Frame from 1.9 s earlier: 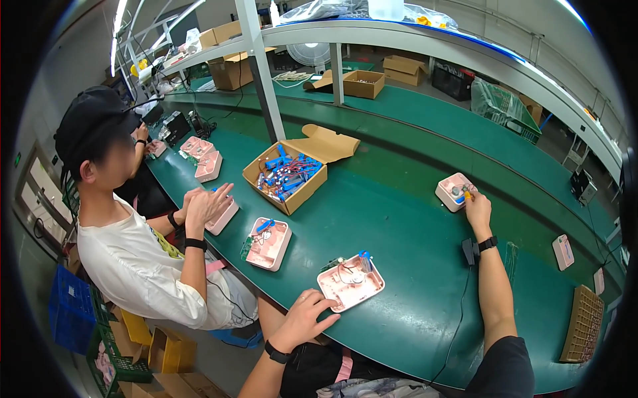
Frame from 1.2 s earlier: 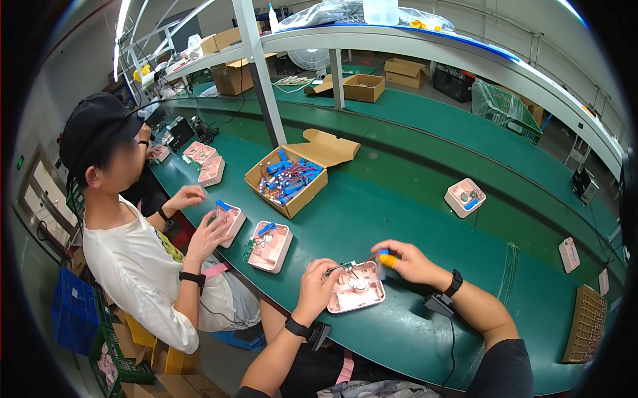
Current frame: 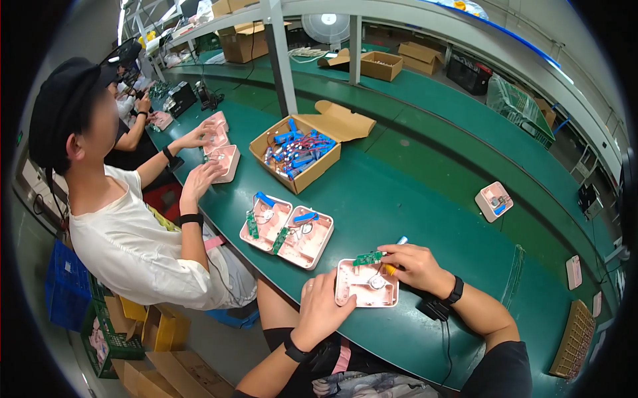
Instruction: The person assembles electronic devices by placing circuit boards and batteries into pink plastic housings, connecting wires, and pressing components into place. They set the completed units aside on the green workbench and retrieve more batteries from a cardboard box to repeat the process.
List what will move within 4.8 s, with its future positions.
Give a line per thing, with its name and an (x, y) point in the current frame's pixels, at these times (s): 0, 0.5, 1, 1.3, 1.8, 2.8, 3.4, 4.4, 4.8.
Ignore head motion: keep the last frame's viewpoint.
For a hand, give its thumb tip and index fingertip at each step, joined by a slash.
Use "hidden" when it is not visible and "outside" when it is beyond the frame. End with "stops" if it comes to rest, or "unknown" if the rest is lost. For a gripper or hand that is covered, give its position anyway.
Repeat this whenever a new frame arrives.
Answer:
pink plastic housing with speaker: (367, 284) (379, 299) (382, 301) (382, 302) (382, 301) (375, 301) (376, 303) (378, 303) (368, 283)
green circuit board: (368, 259) (366, 271) (365, 281) (365, 285) (366, 273) (363, 282) (364, 281) (367, 278) (353, 263)
left hand: (352, 291)/(338, 265) (364, 289)/(359, 267) (368, 287)/(363, 272) (370, 290)/(366, 280) (367, 290)/(362, 271) (357, 292)/(353, 273) (358, 290)/(357, 278) (360, 289)/(362, 283) (344, 279)/(344, 274)
right hand: (388, 268)/(385, 260) (387, 275)/(382, 267) (386, 282)/(381, 275) (390, 282)/(383, 276) (389, 272)/(381, 267) (388, 282)/(382, 276) (389, 282)/(384, 278) (386, 283)/(381, 277) (411, 270)/(401, 265)

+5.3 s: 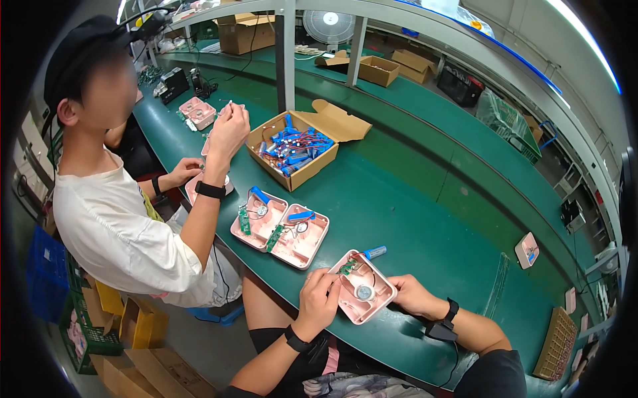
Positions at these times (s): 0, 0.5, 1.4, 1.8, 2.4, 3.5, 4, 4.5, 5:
left hand: (339, 281)/(338, 278) (341, 281)/(339, 278) (348, 290)/(344, 290) (348, 291)/(344, 290) (341, 288)/(337, 289) (338, 291)/(346, 265) (333, 291)/(346, 266) (332, 287)/(338, 264) (334, 289)/(337, 277)
right hand: (376, 297)/(368, 290) (404, 281)/(397, 277) (387, 262)/(381, 290) (401, 271)/(397, 281) (384, 297)/(375, 296) (387, 292)/(379, 297) (383, 291)/(376, 298) stops

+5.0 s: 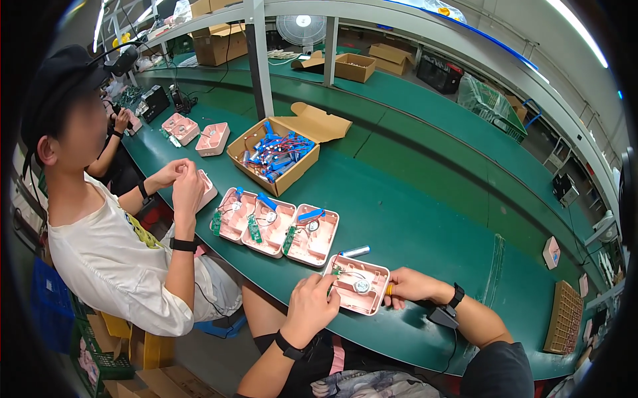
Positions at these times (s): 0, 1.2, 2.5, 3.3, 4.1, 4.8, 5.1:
pink plastic housing with speaker: (357, 285) (356, 290) (357, 296) (358, 309) (359, 313) (359, 313) (358, 306)
green circuit board: (335, 273) (338, 284) (345, 284) (347, 295) (343, 301) (345, 298) (345, 293)
left hand: (333, 290)/(334, 278) (338, 295)/(335, 289) (344, 299)/(340, 298) (345, 304)/(340, 294) (346, 308)/(339, 290) (344, 310)/(345, 302) (342, 307)/(343, 301)
right hand: (380, 287)/(377, 296) (371, 293)/(360, 284) (376, 303)/(357, 290) (369, 288)/(356, 270) (371, 294)/(361, 280) (371, 292)/(357, 278) (377, 267)/(363, 250)

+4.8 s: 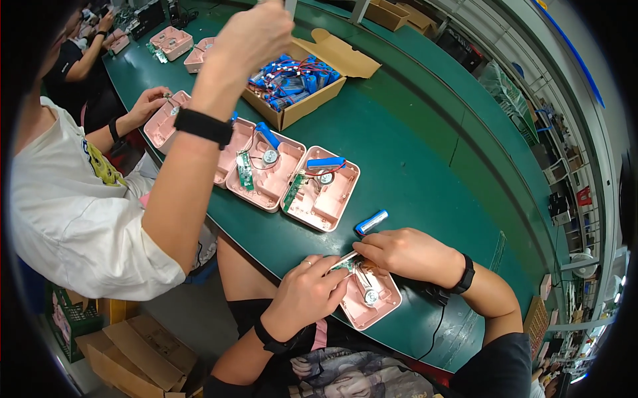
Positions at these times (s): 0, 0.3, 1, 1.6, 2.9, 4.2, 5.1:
pink plastic housing with speaker: (367, 294) (382, 289) (407, 286) (398, 273) (492, 186) (531, 208) (531, 208)
green circuit board: (344, 267) (345, 262) (334, 254) (334, 251) hidden hidden hidden
blue cylindrical battery: (371, 222) (369, 226) (391, 225) (383, 257) (490, 184) (531, 210) (531, 210)
pink plastic housing with speaker: (322, 189) (322, 189) (322, 189) (322, 189) (311, 185) (364, 262) (362, 269)
green circuit board: (292, 192) (292, 192) (292, 192) (292, 192) (280, 188) (365, 235) (374, 232)
blue cylindrical battery: (326, 162) (326, 162) (326, 162) (326, 162) (315, 160) (404, 217) (404, 235)
left hand: (341, 281)/(343, 272) (339, 277)/(341, 270) (327, 268)/(327, 261) (332, 266)/(331, 261) (310, 223)/(295, 208) (351, 242)/(357, 221) (335, 269)/(332, 241)
right hand: (375, 264)/(362, 246) (386, 237)/(375, 215) (389, 233)/(377, 217) (378, 273)/(378, 262) (444, 195)/(459, 183) (394, 223)/(388, 211) (383, 247)/(386, 237)

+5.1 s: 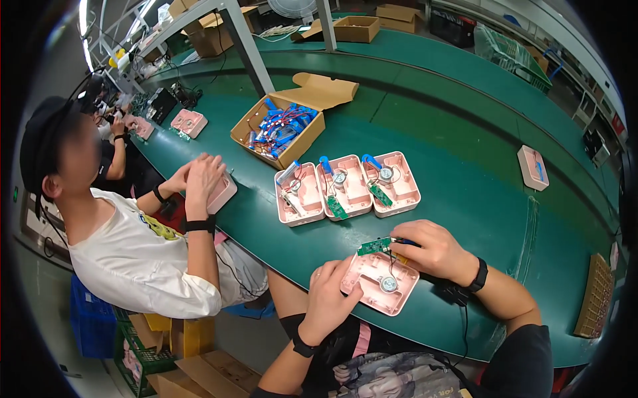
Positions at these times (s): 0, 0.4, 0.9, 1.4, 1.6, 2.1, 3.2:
pink plastic housing with speaker: (381, 283) (390, 292) (391, 294) (392, 294) (392, 295) (383, 283) hidden
green circuit board: (375, 246) (372, 267) (377, 266) (379, 264) (378, 265) (368, 258) hidden
blue cylindrical battery: (407, 242) (434, 236) (434, 236) (434, 236) (434, 236) hidden (396, 231)
left hand: (359, 286)/(351, 261) (372, 279)/(367, 262) (371, 279)/(370, 271) (372, 277)/(373, 269) (373, 278)/(374, 269) (361, 272)/(361, 266) unknown
right hand: (397, 258)/(394, 248) (395, 273)/(392, 263) (402, 275)/(399, 269) (399, 268)/(397, 265) (400, 268)/(396, 265) (406, 252)/(398, 243) (388, 286)/(380, 266)

